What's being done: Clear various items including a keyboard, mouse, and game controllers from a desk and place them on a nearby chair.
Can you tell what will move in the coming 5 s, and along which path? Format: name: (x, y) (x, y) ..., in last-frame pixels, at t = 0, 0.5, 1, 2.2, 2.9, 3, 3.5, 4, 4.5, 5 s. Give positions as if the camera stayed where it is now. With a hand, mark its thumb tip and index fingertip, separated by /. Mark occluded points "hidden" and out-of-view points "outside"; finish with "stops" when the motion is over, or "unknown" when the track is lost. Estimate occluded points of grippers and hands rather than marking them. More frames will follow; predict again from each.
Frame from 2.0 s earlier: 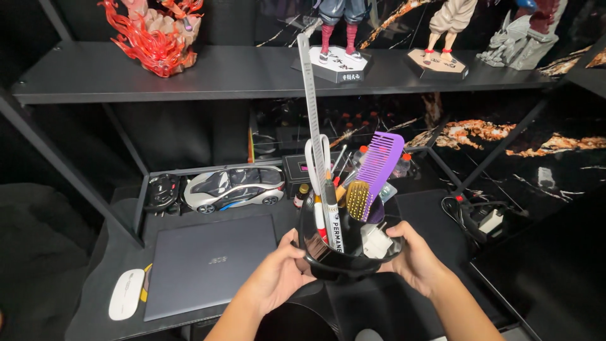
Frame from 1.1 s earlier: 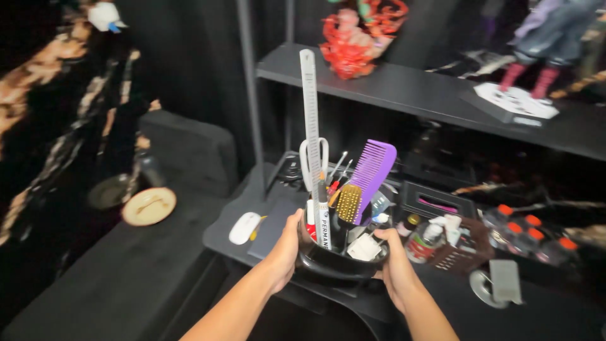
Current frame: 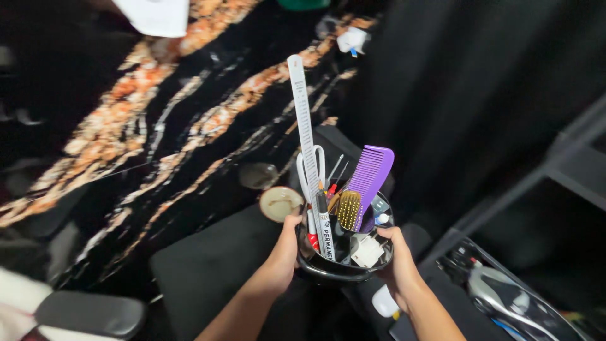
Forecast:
black desk organizer with ruler, scissors and purple comb: (345, 242) (259, 214) (240, 203) (189, 247) (182, 246) (182, 244) stops
left hand: (302, 215)/(326, 221) (209, 206)/(210, 190) (208, 195)/(188, 199) (160, 249)/(164, 243) (152, 244)/(167, 241) (150, 244)/(166, 241) (145, 255)/(156, 252) (176, 235)/(180, 233) (150, 218)/(155, 215) (122, 238)/(133, 235)
right hand: (383, 230)/(360, 236) (288, 194)/(272, 205) (259, 177)/(251, 188) (209, 234)/(206, 241) (200, 232)/(199, 234) (199, 233)/(195, 234) (208, 225)/(212, 223) (266, 212)/(262, 215) (264, 189)/(256, 194) (239, 197)/(229, 201)

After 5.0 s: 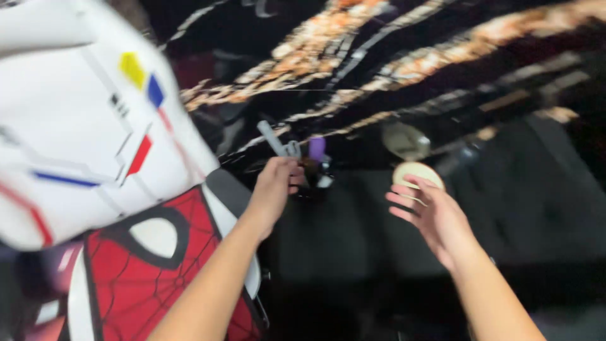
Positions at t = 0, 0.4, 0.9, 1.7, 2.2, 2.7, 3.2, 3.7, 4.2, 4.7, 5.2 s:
left hand: (289, 166)/(296, 165) outside/(581, 292) outside unknown
right hand: (424, 182)/(405, 178) (603, 285)/(517, 240) outside unknown

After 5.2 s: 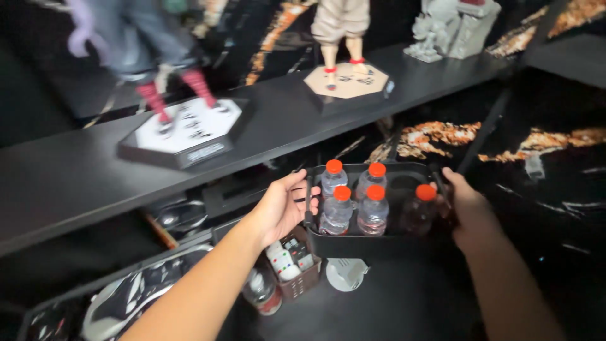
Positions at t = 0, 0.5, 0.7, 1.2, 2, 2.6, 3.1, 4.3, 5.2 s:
black tray of orange-capped water bottles: (373, 210) (292, 284) (210, 328) outside outside outside outside outside outside
left hand: (302, 170)/(312, 184) (167, 269)/(196, 277) outside unknown
right hand: (446, 172)/(441, 188) (379, 210)/(374, 238) (304, 223)/(300, 246) (52, 333)/outside outside outside outside outside outside

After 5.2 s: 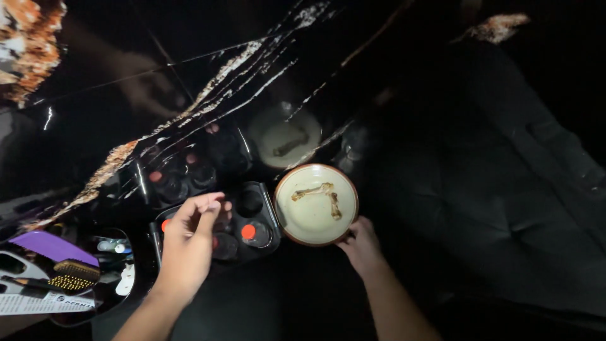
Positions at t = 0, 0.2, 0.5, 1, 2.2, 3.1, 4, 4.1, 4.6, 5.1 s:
cream plate with chicken bones: (316, 205) (316, 204) (317, 202) (349, 217) (151, 230) outside outside outside outside outside
dark translucent bottle with black cap: (352, 150) (352, 150) (352, 150) (352, 150) (349, 136) (147, 235) outside outside outside outside
left hand: (215, 204)/(222, 196) (203, 212)/(211, 205) (183, 223)/(191, 214) (230, 209)/(233, 198) (38, 244)/(124, 226) unknown
right hand: (350, 223)/(347, 213) (351, 219)/(344, 213) (347, 198)/(342, 205) (393, 226)/(380, 221) (350, 138)/(356, 114) (194, 223)/(190, 175) outside outside outside outside

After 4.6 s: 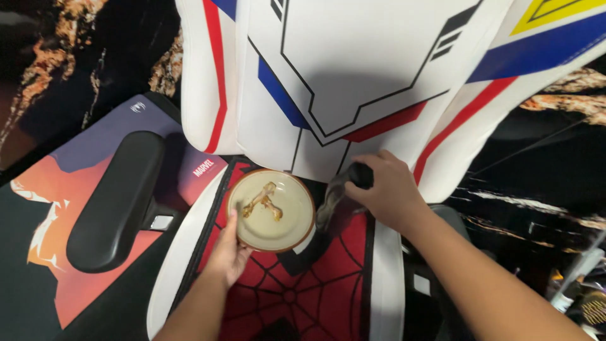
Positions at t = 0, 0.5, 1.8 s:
left hand: (231, 212)/(250, 213) (197, 211)/(206, 211) unknown
right hand: (349, 185)/(355, 159) (345, 202)/(346, 166) unknown

